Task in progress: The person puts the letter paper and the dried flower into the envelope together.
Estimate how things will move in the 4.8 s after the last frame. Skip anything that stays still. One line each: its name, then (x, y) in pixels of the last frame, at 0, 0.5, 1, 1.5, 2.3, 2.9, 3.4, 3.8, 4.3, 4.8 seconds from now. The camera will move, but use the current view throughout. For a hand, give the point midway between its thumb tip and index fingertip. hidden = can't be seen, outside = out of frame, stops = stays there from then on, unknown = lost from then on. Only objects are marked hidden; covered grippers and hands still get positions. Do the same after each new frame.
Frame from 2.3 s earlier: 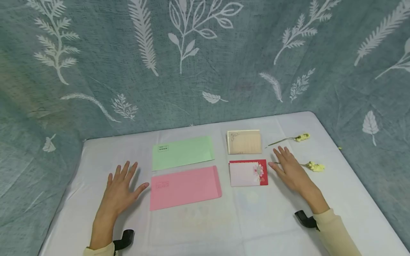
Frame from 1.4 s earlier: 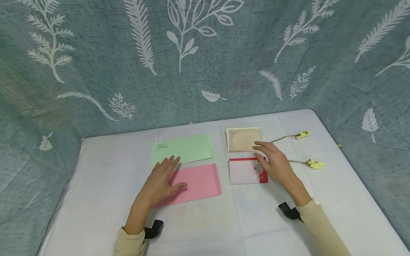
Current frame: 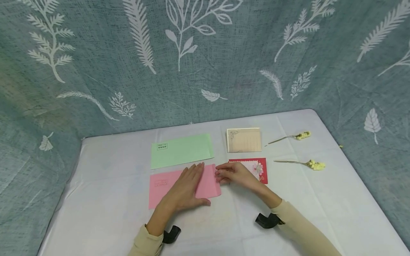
right hand: (209, 170) (209, 172) (208, 171) (207, 172) (203, 175) (204, 174) (206, 173) (232, 156) (252, 152) (258, 158)

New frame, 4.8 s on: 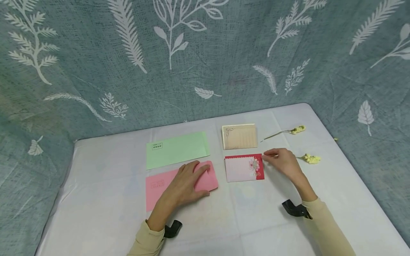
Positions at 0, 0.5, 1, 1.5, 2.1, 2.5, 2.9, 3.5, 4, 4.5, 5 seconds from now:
red floral letter paper: (244, 168) (245, 168) (243, 168) (243, 165) (244, 164) (244, 164) (242, 161) (234, 164) (230, 167) (230, 169) (228, 171)
right hand: (254, 155) (252, 164) (250, 165) (249, 159) (249, 155) (249, 153) (246, 154) (240, 158) (236, 162) (235, 164) (233, 165)

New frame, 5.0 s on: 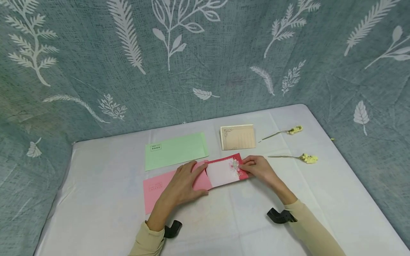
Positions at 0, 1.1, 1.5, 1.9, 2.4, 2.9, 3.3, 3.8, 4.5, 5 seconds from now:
red floral letter paper: (226, 171) (221, 172) (219, 173) (217, 173) (215, 173) (213, 174) (212, 174) (212, 175) stops
right hand: (231, 165) (225, 166) (223, 166) (223, 166) (222, 165) (221, 167) (219, 167) (217, 169) (213, 170) (211, 171)

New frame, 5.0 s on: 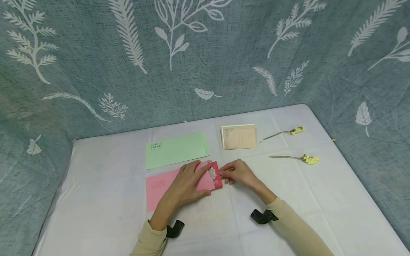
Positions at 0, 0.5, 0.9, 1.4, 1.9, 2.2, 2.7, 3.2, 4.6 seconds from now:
right hand: (211, 172) (209, 173) (208, 174) (206, 175) (204, 175) (204, 175) (206, 173) (219, 163) (269, 148)

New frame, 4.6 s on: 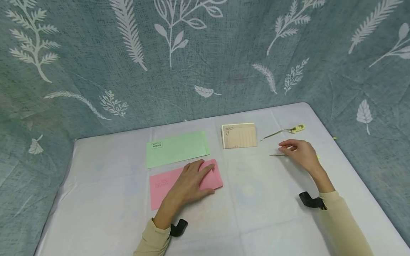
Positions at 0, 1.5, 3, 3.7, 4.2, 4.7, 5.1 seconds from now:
yellow dried flower: (282, 155) (309, 158) (258, 154) (235, 159) (227, 163) (220, 163) (221, 161)
right hand: (270, 146) (297, 157) (251, 160) (230, 163) (218, 165) (208, 166) (209, 164)

